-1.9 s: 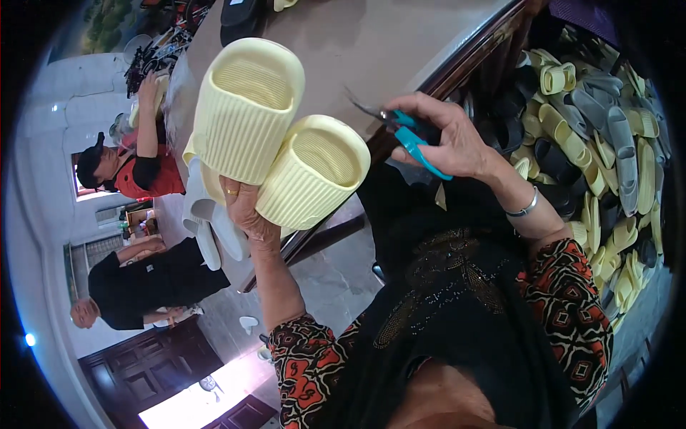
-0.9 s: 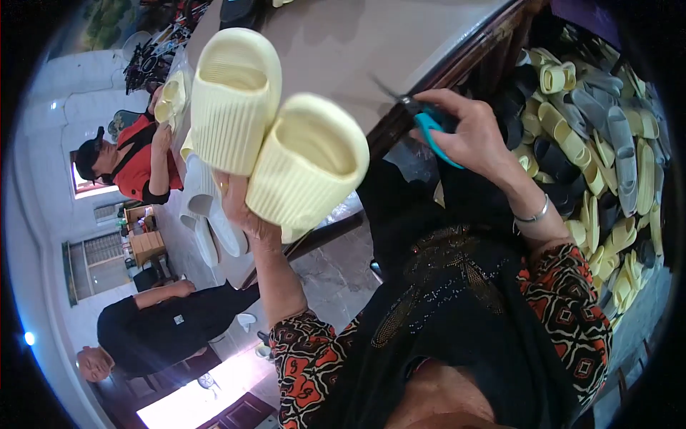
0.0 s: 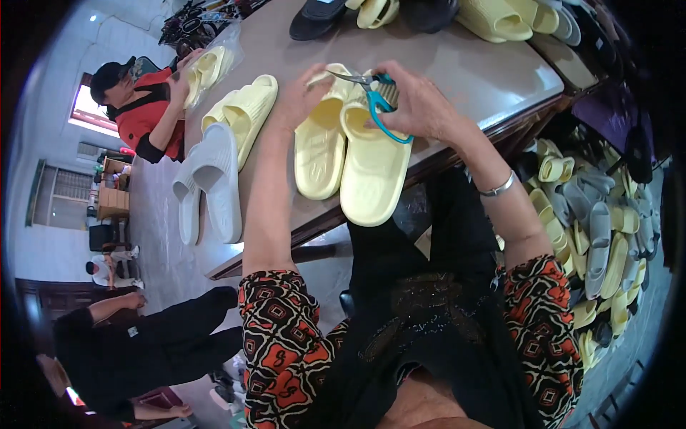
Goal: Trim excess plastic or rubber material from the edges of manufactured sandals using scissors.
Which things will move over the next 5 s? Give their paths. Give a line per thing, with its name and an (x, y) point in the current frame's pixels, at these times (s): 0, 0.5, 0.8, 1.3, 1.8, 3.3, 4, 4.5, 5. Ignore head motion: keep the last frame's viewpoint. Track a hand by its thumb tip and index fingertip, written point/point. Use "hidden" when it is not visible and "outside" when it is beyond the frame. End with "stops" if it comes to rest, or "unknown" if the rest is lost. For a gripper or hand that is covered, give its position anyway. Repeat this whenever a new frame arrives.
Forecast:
teal-handled scissors: (373, 92) (528, 84) (526, 77) (453, 64) (435, 81) (564, 70) (401, 121) (362, 88) (354, 89)
yellow slide sandal: (322, 137) (345, 119) (370, 115) (370, 119) (370, 113) (476, 54) (456, 53) stops
yellow slide sandal: (375, 159) (471, 104) (474, 105) (414, 95) (399, 96) (504, 69) (490, 66) stops
light grey slide sandal: (219, 180) (219, 180) (219, 180) (219, 180) (219, 180) (232, 163) (332, 151) (317, 168) (317, 168)
light grey slide sandal: (188, 198) (188, 198) (188, 198) (188, 198) (188, 198) (188, 198) (274, 175) (247, 164) (259, 160)
left hand: (323, 75)/(323, 67) (306, 97)/(299, 106) (350, 122)/(332, 121) (359, 121)/(308, 109) (373, 131)/(326, 102) (263, 187)/(244, 178) (334, 206)/(332, 188) (273, 190)/(237, 178) (261, 194)/(230, 181)
right hand: (377, 117)/(382, 69) (500, 82)/(530, 69) (501, 78)/(541, 71) (434, 75)/(467, 50) (420, 100)/(441, 64) (554, 67)/(575, 63) (405, 137)/(393, 100) (370, 103)/(358, 76) (359, 96)/(350, 81)

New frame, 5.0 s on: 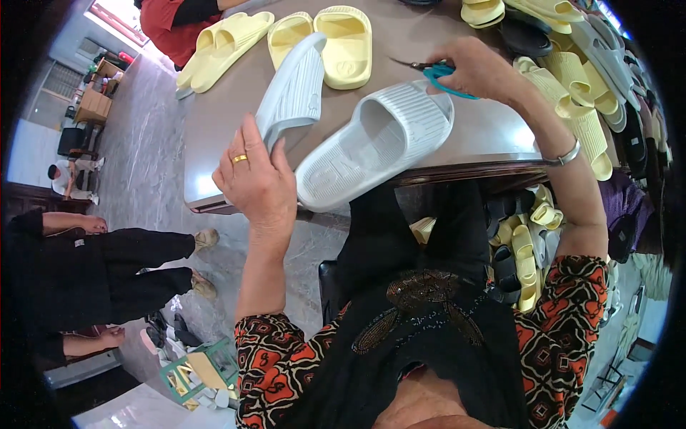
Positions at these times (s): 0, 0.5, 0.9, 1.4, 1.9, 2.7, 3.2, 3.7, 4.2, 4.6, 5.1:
teal-handled scissors: (434, 72) (487, 95) (447, 102) (357, 133) (392, 273) (414, 101) (540, 178) (565, 199) (527, 184) (562, 178) (644, 145)
light grey slide sandal: (377, 143) (377, 143) (377, 143) (377, 143) (377, 143) (365, 137) (532, 162) (484, 170) (472, 166) (514, 151) (613, 115)
light grey slide sandal: (287, 102) (128, 238) (121, 226) (236, 257) (171, 261) (258, 173) (270, 183) (342, 88) (407, 140) (456, 101) (583, 77)
left hand: (280, 145)/(249, 115) (151, 242)/(151, 206) (126, 226)/(134, 202) (245, 252)/(279, 236) (191, 263)/(195, 231) (264, 193)/(253, 173) (293, 191)/(289, 167) (391, 135)/(385, 123) (442, 195)/(444, 180) (464, 196)/(467, 167) (353, 117)/(352, 99)
right hand: (438, 82)/(432, 61) (480, 110)/(480, 83) (449, 119)/(437, 83) (381, 147)/(367, 118) (413, 276)/(371, 263) (412, 117)/(429, 86) (544, 194)/(553, 158) (549, 204)/(570, 179) (504, 190)/(529, 162) (544, 182)/(559, 158) (640, 127)/(638, 130)

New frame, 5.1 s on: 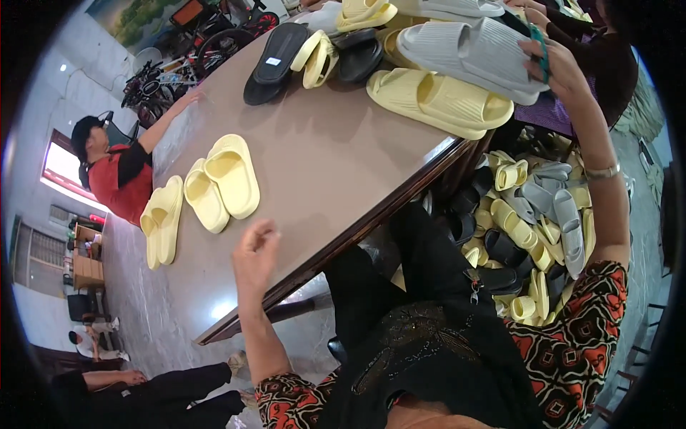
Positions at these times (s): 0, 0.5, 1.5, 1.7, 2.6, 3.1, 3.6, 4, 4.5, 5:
teal-handled scissors: (539, 51) (491, 36) (435, 86) (381, 126) (265, 133) (239, 147) (328, 157) (292, 142) (262, 154) (308, 115)
light grey slide sandal: (493, 56) (460, 49) (468, 47) stops
light grey slide sandal: (445, 48) (412, 42) (427, 45) stops
yellow slide sandal: (205, 196) (199, 193) (227, 231) (240, 231) (262, 232) (265, 229) (229, 245) (229, 245) (243, 235) (243, 237)
yellow slide sandal: (233, 175) (230, 178) (270, 205) (270, 205) (270, 205) (270, 205) (270, 205) (270, 205) (274, 203) (291, 181)
left hand: (276, 238)/(269, 223) (233, 206)/(216, 202) (247, 233)/(240, 225) (223, 189)/(212, 178) (242, 184)/(238, 180) (222, 175)/(222, 175) (171, 310)/(177, 303) (212, 251)/(192, 226) (229, 203)/(210, 194) (207, 224)/(196, 227)
right hand: (523, 40)/(525, 44) (477, 30)/(489, 37) (438, 90)/(424, 57) (390, 142)/(368, 109) (274, 132)/(254, 118) (249, 140)/(238, 136) (327, 170)/(314, 142) (294, 158)/(286, 124) (266, 176)/(263, 141) (298, 141)/(316, 95)

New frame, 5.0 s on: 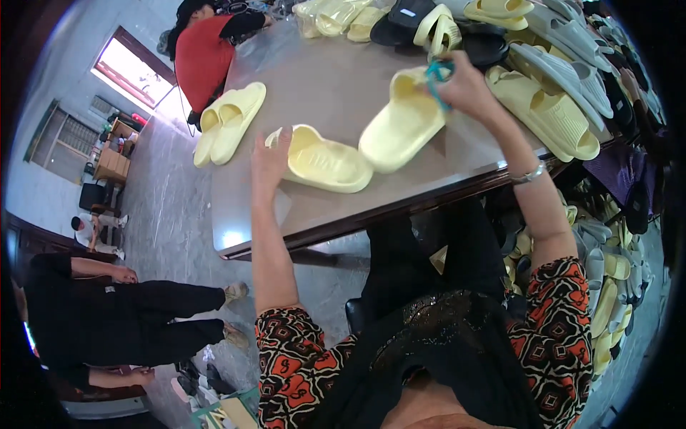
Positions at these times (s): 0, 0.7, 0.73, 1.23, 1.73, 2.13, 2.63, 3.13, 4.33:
teal-handled scissors: (436, 73) (437, 109) (439, 111) (412, 129) (486, 118) (501, 137) (459, 129) (480, 140) (581, 86)
yellow slide sandal: (318, 160) (364, 161) (364, 162) (357, 158) (353, 155) (352, 154) (364, 156) (379, 140) (498, 36)
yellow slide sandal: (405, 121) (412, 133) (412, 134) (404, 144) (400, 139) (396, 138) (417, 146) (441, 139) (535, 50)
left hand: (287, 133)/(270, 133) (360, 167)/(323, 155) (358, 166)/(319, 152) (363, 191)/(329, 142) (352, 188)/(320, 140) (350, 184)/(317, 141) (340, 195)/(318, 150) (329, 183)/(304, 152) (293, 178)/(288, 168)
right hand: (423, 89)/(446, 61) (433, 120)/(467, 92) (428, 125)/(463, 95) (404, 144)/(428, 119) (482, 126)/(496, 104) (494, 136)/(497, 128) (447, 128)/(442, 128) (469, 144)/(459, 138) (582, 70)/(578, 74)

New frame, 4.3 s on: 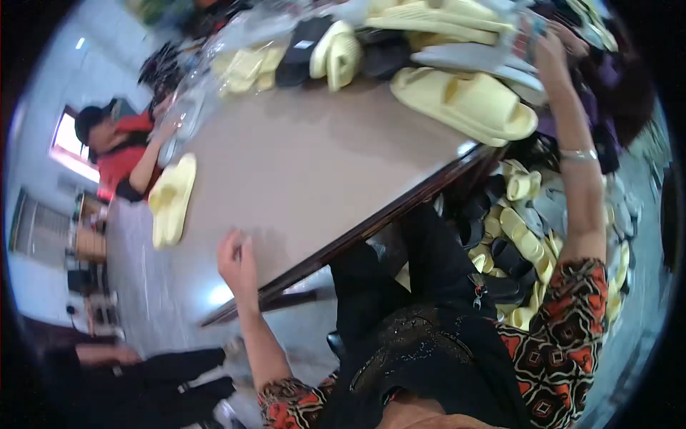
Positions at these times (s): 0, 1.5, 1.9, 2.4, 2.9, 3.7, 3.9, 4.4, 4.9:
teal-handled scissors: (524, 39) (426, 183) (385, 174) (349, 158) (320, 164) (382, 162) (386, 165) (302, 187) (361, 187)
yellow slide sandal: (418, 15) (389, 37) stops
yellow slide sandal: (463, 17) (446, 23) stops
yellow slide sandal: (178, 197) (284, 210) (288, 213) (288, 214) (286, 216) (279, 219) (279, 219) (282, 216) (305, 212)
yellow slide sandal: (161, 209) (161, 209) (161, 209) (161, 209) (161, 209) (161, 209) (161, 209) (274, 141) (264, 149)
left hand: (243, 243)/(234, 233) (265, 246)/(258, 236) (274, 169)/(271, 174) (282, 177)/(284, 176) (277, 178)/(279, 172) (268, 329)/(283, 332) (315, 327)/(326, 312) (266, 159)/(263, 152) (279, 165)/(268, 162)
right hand: (520, 21)/(516, 27) (422, 197)/(420, 166) (378, 191)/(376, 167) (334, 165)/(344, 171) (304, 170)/(322, 179) (376, 169)/(366, 167) (376, 184)/(370, 168) (302, 212)/(312, 173) (354, 202)/(361, 163)

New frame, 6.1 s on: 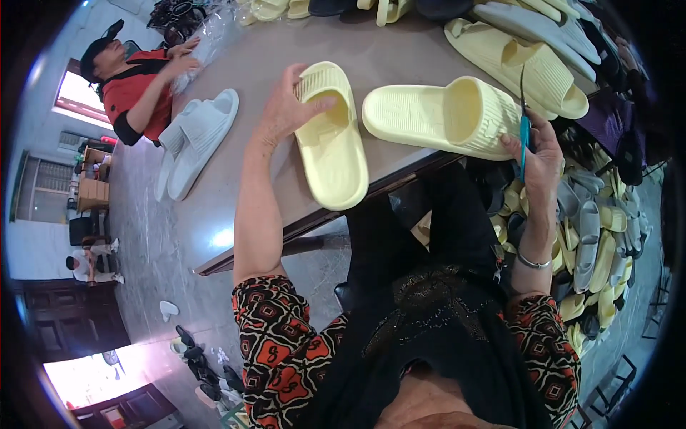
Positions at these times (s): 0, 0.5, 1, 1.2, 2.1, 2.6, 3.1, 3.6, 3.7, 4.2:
teal-handled scissors: (525, 127) (530, 125) (424, 95) (427, 92) (525, 83) (413, 105) (385, 86) (402, 87) (417, 95) (521, 157)
yellow slide sandal: (445, 118) (456, 113) (401, 102) (398, 99) (479, 67) (462, 47) stops
yellow slide sandal: (330, 134) (346, 108) (344, 102) (344, 98) (435, 53) (420, 36) stops
light grey slide sandal: (204, 142) (204, 142) (204, 142) (204, 142) (255, 121) (294, 147) (290, 146) (328, 132) (346, 140) (462, 198)
left hand: (335, 96)/(307, 71) (311, 79)/(279, 80) (302, 68)/(324, 94) (304, 66)/(324, 87) (266, 100)/(252, 99) (293, 154)/(292, 139) (286, 153)/(284, 142) (331, 142)/(330, 126) (353, 150)/(350, 133) (243, 93)/(237, 87)
right hand: (506, 134)/(522, 108) (510, 127)/(527, 101) (412, 112)/(435, 79) (413, 112)/(435, 80) (514, 87)/(533, 66) (409, 120)/(406, 95) (362, 92)/(377, 102) (394, 100)/(394, 86) (409, 115)/(405, 93) (514, 182)/(506, 139)

